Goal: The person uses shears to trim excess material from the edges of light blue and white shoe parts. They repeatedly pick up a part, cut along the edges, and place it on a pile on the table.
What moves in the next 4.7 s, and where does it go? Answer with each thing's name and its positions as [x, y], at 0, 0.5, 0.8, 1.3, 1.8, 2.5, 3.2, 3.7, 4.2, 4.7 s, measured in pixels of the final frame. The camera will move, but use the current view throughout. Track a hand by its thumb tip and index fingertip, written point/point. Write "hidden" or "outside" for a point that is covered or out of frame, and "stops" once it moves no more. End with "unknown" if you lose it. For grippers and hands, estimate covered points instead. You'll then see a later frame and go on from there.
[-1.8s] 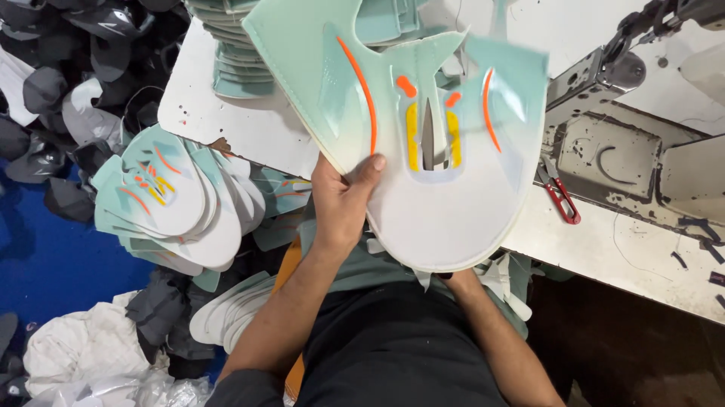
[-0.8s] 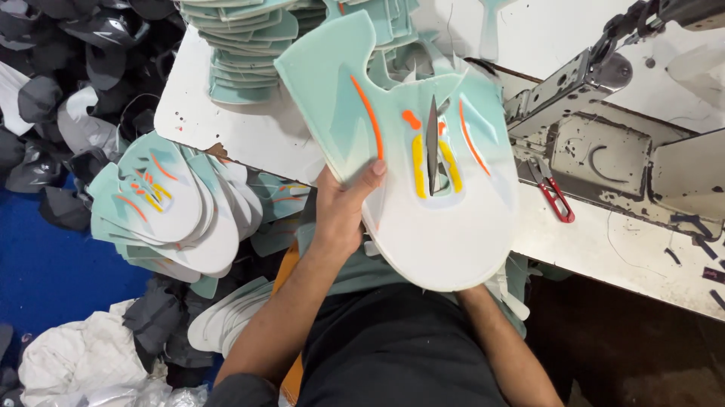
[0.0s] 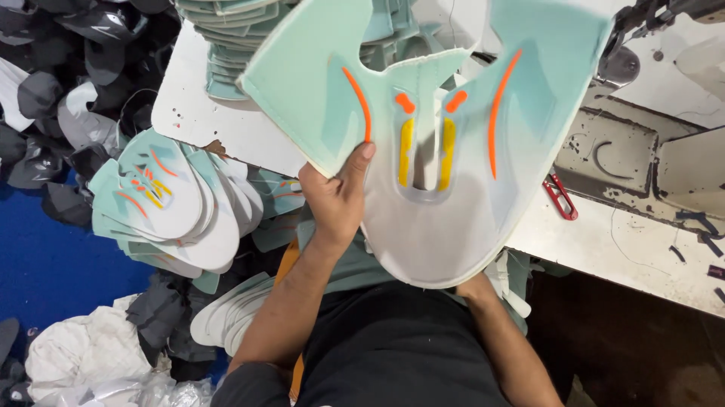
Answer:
large black-handled shears: [424, 175] [418, 164] [423, 170] [438, 185] [438, 189] [428, 178] [414, 162] [427, 188] [441, 192] [429, 194]
mint and white shoe upper: [426, 153] [416, 147] [423, 153] [437, 174] [440, 184] [403, 213] [400, 204] [117, 190] [208, 188] [208, 188]
mint and white shoe upper: hidden hidden hidden hidden hidden hidden hidden hidden outside [331, 9]
left hand: [369, 148]/[364, 143] [361, 152]/[356, 140] [365, 153]/[363, 144] [380, 164]/[374, 149] [386, 176]/[384, 163] [363, 179]/[366, 158] [343, 179]/[336, 155] [88, 194]/[25, 219] outside [330, 106]/[310, 63]
right hand: [433, 260]/[432, 235] [424, 260]/[425, 232] [419, 252]/[415, 229] [421, 245]/[419, 225] [432, 244]/[427, 228] [429, 245]/[426, 226] [424, 244]/[432, 216] [414, 221]/[417, 240] [428, 223]/[426, 239] [417, 224]/[417, 242]

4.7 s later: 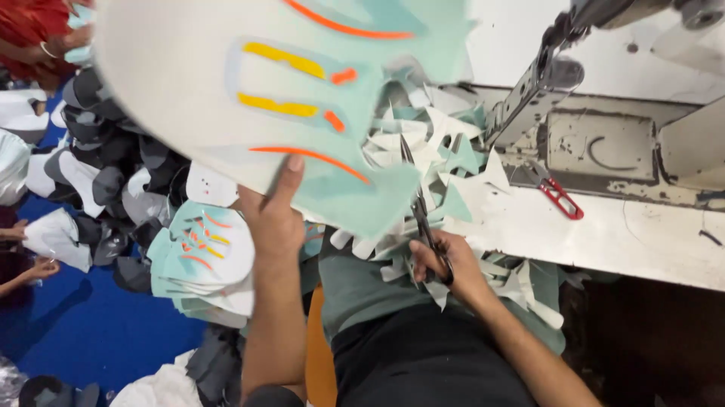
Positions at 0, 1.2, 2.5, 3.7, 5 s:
large black-handled shears: [420, 215] [435, 208] [439, 211] [425, 219] [417, 230]
mint and white shoe upper: [283, 81] [383, 136] [392, 149] [402, 150] [404, 173]
left hand: [296, 158]/[277, 125] [373, 195]/[367, 166] [378, 200]/[375, 178] [358, 171]/[346, 141] [355, 171]/[339, 143]
right hand: [413, 246]/[418, 262] [428, 265]/[430, 251] [430, 249]/[430, 251] [425, 262]/[425, 265] [413, 275]/[403, 268]

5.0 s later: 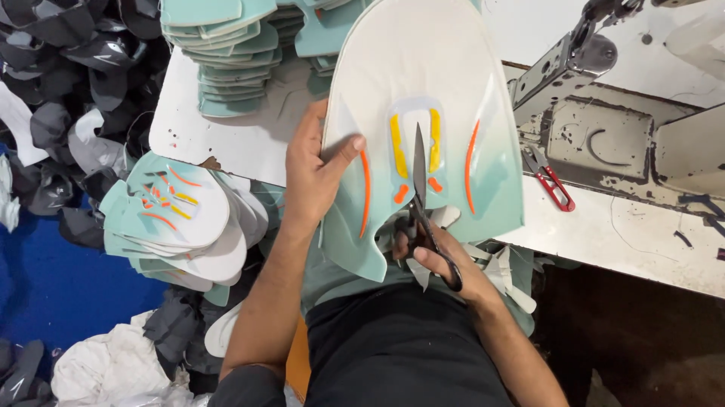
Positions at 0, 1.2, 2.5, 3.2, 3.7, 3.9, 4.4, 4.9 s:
large black-handled shears: [420, 206] [418, 198] [402, 146] [406, 163] [408, 159] [415, 151] [422, 164] [430, 172]
mint and white shoe upper: [416, 144] [406, 165] [427, 150] [427, 159] [423, 137] [417, 128] [412, 145] [418, 158]
left hand: [363, 136]/[348, 103] [366, 138]/[353, 101] [336, 162]/[335, 137] [341, 161]/[329, 125] [359, 163]/[355, 126] [371, 171]/[360, 138] [364, 160]/[360, 139] [369, 171]/[368, 151]
right hand: [414, 252]/[401, 244] [408, 240]/[411, 247] [392, 241]/[393, 244] [407, 248]/[405, 249] [406, 240]/[404, 233] [413, 240]/[413, 226] [421, 240]/[424, 227] [427, 237]/[434, 210]

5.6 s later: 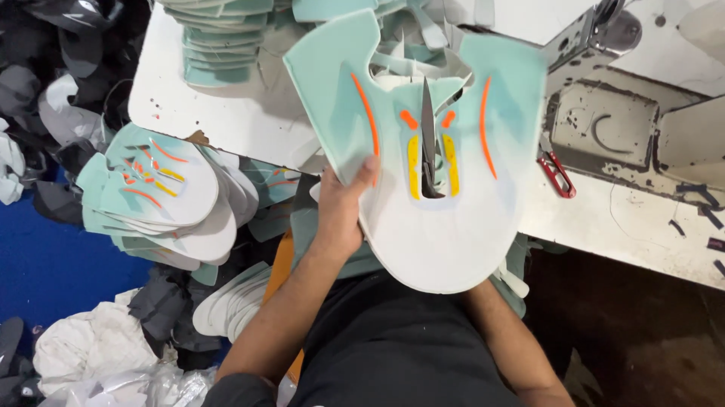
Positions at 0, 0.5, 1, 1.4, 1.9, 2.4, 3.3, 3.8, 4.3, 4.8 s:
large black-handled shears: [431, 167] [428, 182] [428, 170] [420, 175] [424, 175] [428, 176] [470, 166] [486, 162] [498, 163] [523, 160]
mint and white shoe upper: [432, 164] [432, 195] [404, 213] [388, 226] [365, 181] [65, 149] [165, 193] stops
heap of mint and white fabric scraps: [417, 57] [417, 57] [417, 57] [417, 57] [417, 57] [417, 57] [424, 122] [469, 70] [487, 50] [469, 95]
left hand: [378, 164]/[375, 147] [380, 176]/[380, 166] [366, 179]/[366, 162] [360, 184]/[366, 165] [292, 169]/[265, 131] [38, 184]/outside [404, 210]/[411, 150] [441, 131]/[456, 76] [464, 71]/[468, 14] [401, 241]/[393, 220]
right hand: [431, 235]/[440, 207] [436, 240]/[445, 215] [438, 241]/[446, 218] [422, 232]/[432, 201] [422, 222]/[428, 197] [414, 209]/[419, 225] [445, 197]/[445, 217] [458, 195]/[456, 217] [466, 192]/[460, 215] [488, 182]/[478, 207]

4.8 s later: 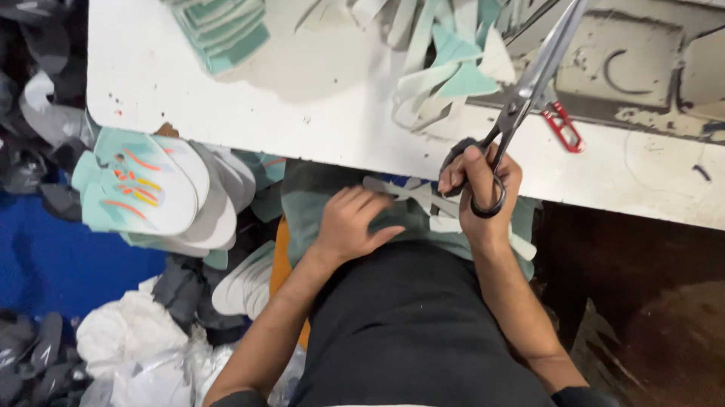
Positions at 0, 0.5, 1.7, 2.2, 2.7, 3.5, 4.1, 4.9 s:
large black-handled shears: [512, 115] [505, 122] [582, 146] [523, 150] [519, 130] [501, 134] [486, 135] [486, 136]
heap of mint and white fabric scraps: [439, 45] [439, 45] outside outside outside outside outside outside
left hand: [392, 217]/[381, 196] [490, 246]/[503, 217] [447, 54]/outside outside [445, 104]/outside outside outside [438, 16]/outside
right hand: [473, 147]/[465, 176] [466, 162]/[458, 185] [527, 168]/[517, 187] [488, 177]/[483, 198] [479, 162]/[471, 183] [467, 173]/[462, 193] [456, 171]/[453, 192] [453, 173]/[450, 194]

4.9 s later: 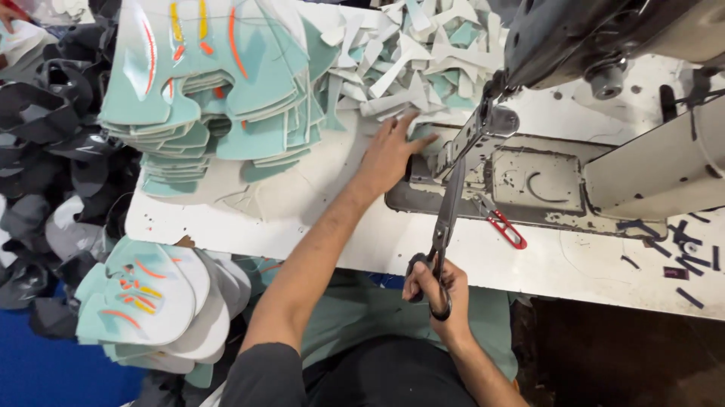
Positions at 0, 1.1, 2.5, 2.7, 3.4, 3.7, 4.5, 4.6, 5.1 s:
large black-handled shears: [442, 235] [439, 235] [408, 254] [416, 250] [384, 247] [476, 228] [418, 230] [409, 241] [355, 271]
mint and white shoe upper: [189, 28] [189, 28] [195, 51] [192, 47] [385, 200] [266, 167] [186, 139] [197, 137] [252, 143]
heap of mint and white fabric scraps: [408, 59] [370, 8] hidden hidden hidden hidden hidden hidden hidden
left hand: [401, 149]/[434, 131] [399, 62]/[392, 30] [185, 83]/[118, 71] [174, 80]/[106, 71] [323, 243]/[298, 220] [270, 222]/[242, 201] [212, 195]/[191, 181] [219, 195]/[198, 182] [258, 204]/[233, 185]
right hand: [419, 265]/[419, 283] [420, 263]/[418, 277] [398, 287]/[400, 301] [403, 287]/[404, 300] [389, 307]/[376, 307] [465, 273]/[444, 293] [426, 259]/[407, 290] [452, 257]/[399, 292] [402, 299]/[363, 328]

